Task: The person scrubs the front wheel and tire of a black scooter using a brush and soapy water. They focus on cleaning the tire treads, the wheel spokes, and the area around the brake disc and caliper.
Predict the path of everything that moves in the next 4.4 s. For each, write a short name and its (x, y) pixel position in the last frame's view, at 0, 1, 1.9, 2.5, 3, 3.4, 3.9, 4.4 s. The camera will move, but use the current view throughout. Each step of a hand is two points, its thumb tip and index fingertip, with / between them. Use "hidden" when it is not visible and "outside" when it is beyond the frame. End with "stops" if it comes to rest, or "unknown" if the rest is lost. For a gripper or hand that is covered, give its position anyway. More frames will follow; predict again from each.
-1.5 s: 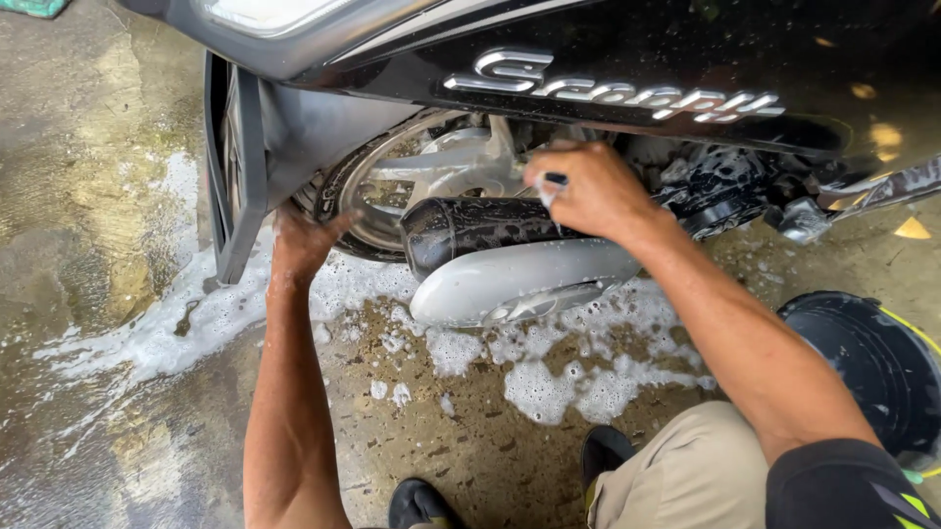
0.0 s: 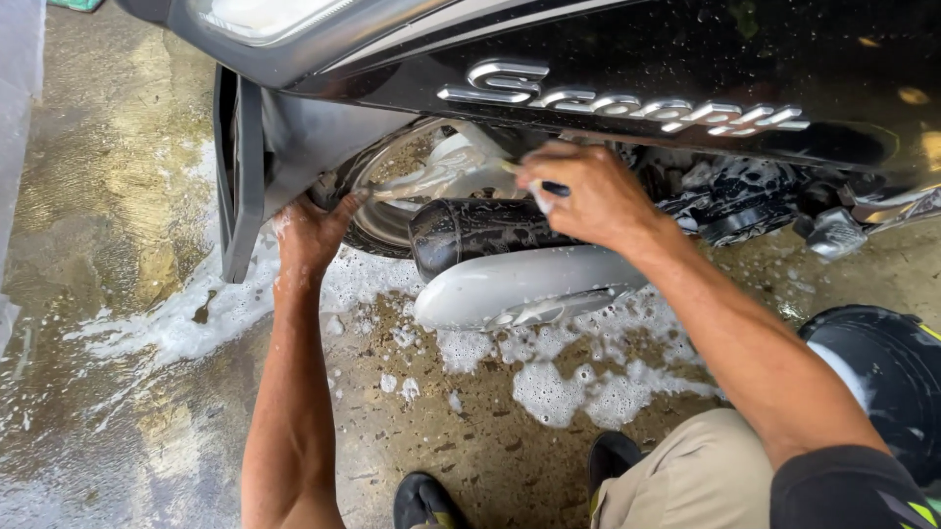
small brush with black handle: (522, 173) (512, 200) hidden hidden hidden (657, 217) hidden hidden
scooter wheel with silver spokes and black tire: (462, 173) (473, 185) (431, 222) (422, 226) (471, 191) (476, 181) (490, 163) (471, 189)
left hand: (368, 195)/(330, 165) (374, 192)/(318, 154) (360, 262)/(393, 262) (398, 239)/(415, 239) (407, 227)/(420, 222) (395, 243)/(402, 240) (381, 214)/(322, 200) (402, 204)/(343, 174)
right hand: (547, 191)/(527, 186) (538, 208)/(519, 207) (581, 234)/(543, 216) (587, 269)/(597, 231) (600, 201)/(616, 208) (670, 216)/(655, 233) (540, 314)/(539, 313) (521, 279)/(528, 278)

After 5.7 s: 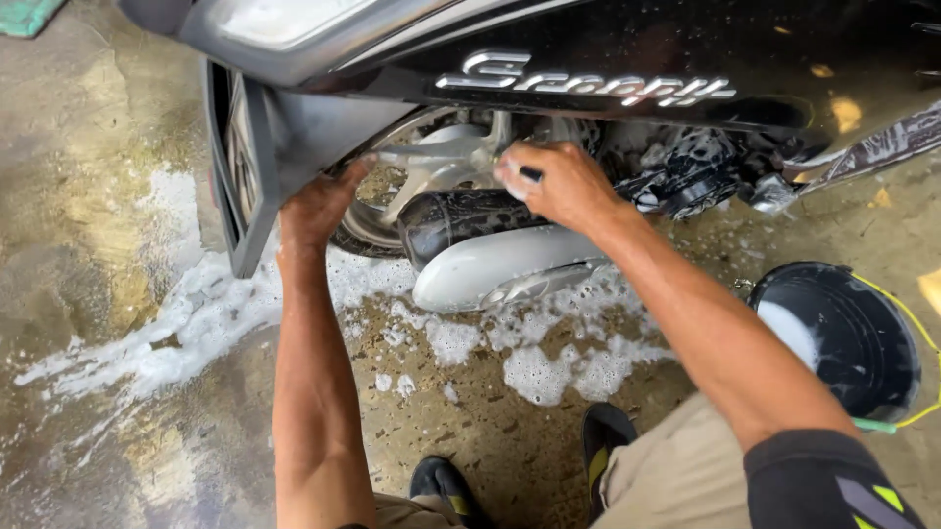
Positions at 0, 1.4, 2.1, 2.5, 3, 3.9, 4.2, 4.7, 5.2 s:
small brush with black handle: (518, 169) (570, 150) (467, 187) (576, 161) (535, 178) (533, 145) (496, 165) (524, 181) (499, 183)
left hand: (379, 163)/(323, 126) (353, 219)/(311, 204) (354, 176)/(280, 155) (359, 180)/(303, 158) (367, 177)/(335, 189) (362, 182)/(321, 167) (362, 184)/(320, 157) (388, 169)/(347, 203) (353, 215)/(298, 203)
right hand: (510, 181)/(505, 174) (573, 166)/(566, 160) (486, 197)/(469, 197) (571, 172)/(562, 166) (543, 186)/(528, 178) (535, 163)/(520, 163) (498, 171)/(483, 163) (523, 192)/(511, 187) (507, 194)/(493, 188)

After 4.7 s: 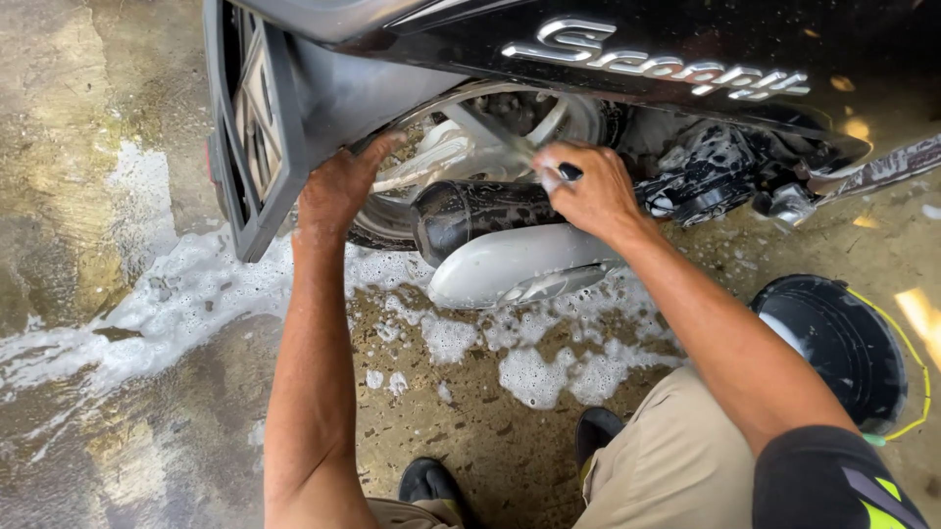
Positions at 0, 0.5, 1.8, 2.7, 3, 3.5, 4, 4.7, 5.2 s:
small brush with black handle: (541, 160) (519, 160) (547, 163) (532, 169) (531, 171) (535, 166) (500, 166) (495, 158) (511, 154)
scooter wheel with silver spokes and black tire: (476, 153) (474, 158) (470, 157) (471, 162) (479, 165) (464, 160) (456, 159) (454, 163) (451, 168)
left hand: (403, 141)/(356, 173) (365, 184)/(304, 170) (339, 163)/(298, 151) (368, 184)/(332, 155) (368, 203)/(333, 163) (363, 194)/(317, 168) (354, 202)/(282, 152) (364, 164)/(316, 166) (358, 191)/(315, 196)
right hand: (539, 172)/(528, 165) (524, 171)/(512, 164) (547, 183)/(535, 180) (536, 189)/(527, 180) (534, 184)/(519, 175) (539, 183)/(523, 177) (511, 184)/(494, 176) (508, 177)/(491, 172) (508, 167)/(500, 168)

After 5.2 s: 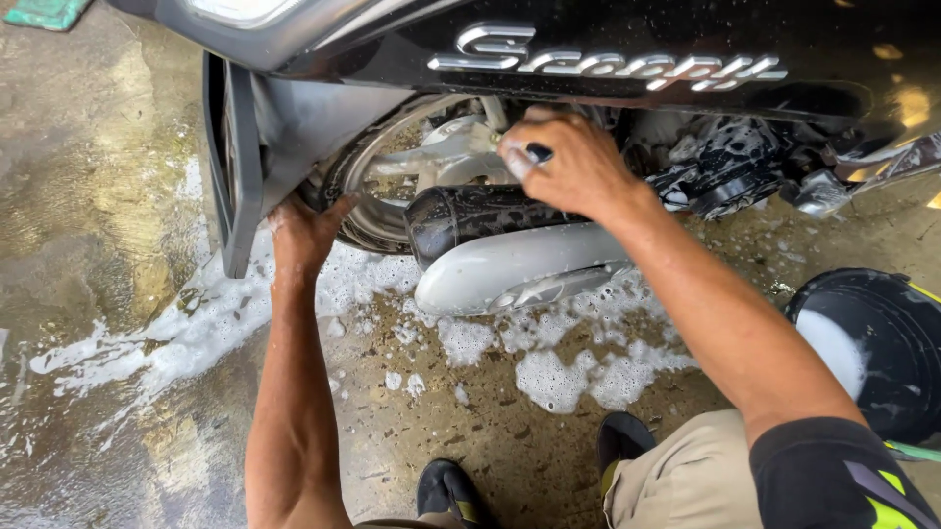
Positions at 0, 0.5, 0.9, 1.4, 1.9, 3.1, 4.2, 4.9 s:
small brush with black handle: (515, 145) (498, 156) (512, 160) (530, 151) (486, 161) (505, 156) (524, 132) (507, 150)
left hand: (369, 190)/(331, 196) (372, 203)/(310, 170) (354, 207)/(301, 174) (365, 195)/(317, 173) (362, 191)/(328, 192) (363, 194)/(303, 170) (353, 198)/(285, 160) (326, 189)/(294, 170)
right hand: (512, 160)/(504, 160) (512, 177)/(494, 170) (523, 179)/(509, 178) (531, 173)/(511, 167) (504, 173)/(478, 161) (517, 169)/(500, 166) (540, 150)/(526, 144) (511, 163)/(496, 156)

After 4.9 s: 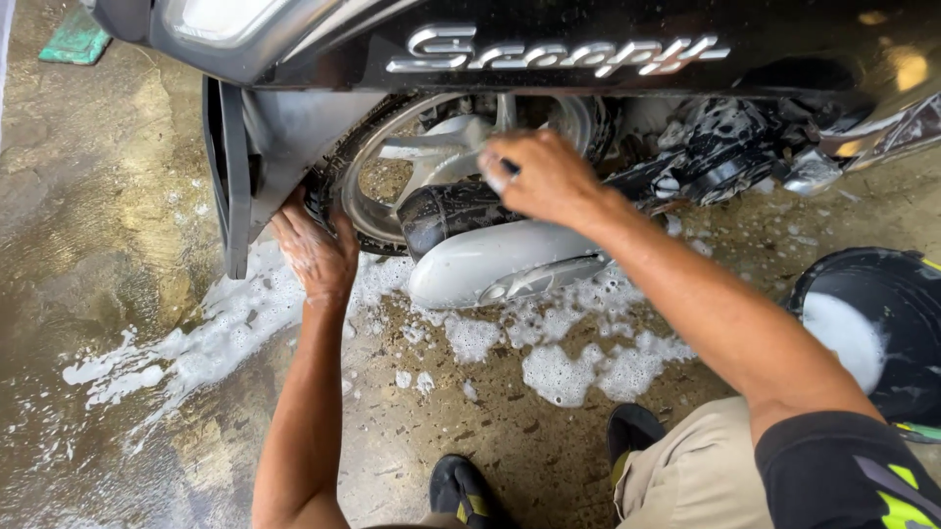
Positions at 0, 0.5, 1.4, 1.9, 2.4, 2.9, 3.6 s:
small brush with black handle: (494, 156) (482, 165) (511, 153) (522, 175) (550, 145) (661, 212) (656, 230)
scooter wheel with silver spokes and black tire: (459, 156) (456, 157) (459, 159) (472, 164) (477, 171) (461, 153) (501, 152)
left hand: (334, 203)/(303, 186) (407, 233)/(402, 198) (434, 196)/(414, 169) (442, 189)/(424, 164) (444, 196)/(429, 175) (488, 249)/(479, 258) (582, 350)/(611, 337)
right hand: (498, 168)/(484, 162) (494, 176)/(480, 175) (501, 165)/(498, 170) (522, 187)/(513, 187) (559, 160)/(546, 152) (670, 225)/(667, 226) (672, 241)/(659, 236)

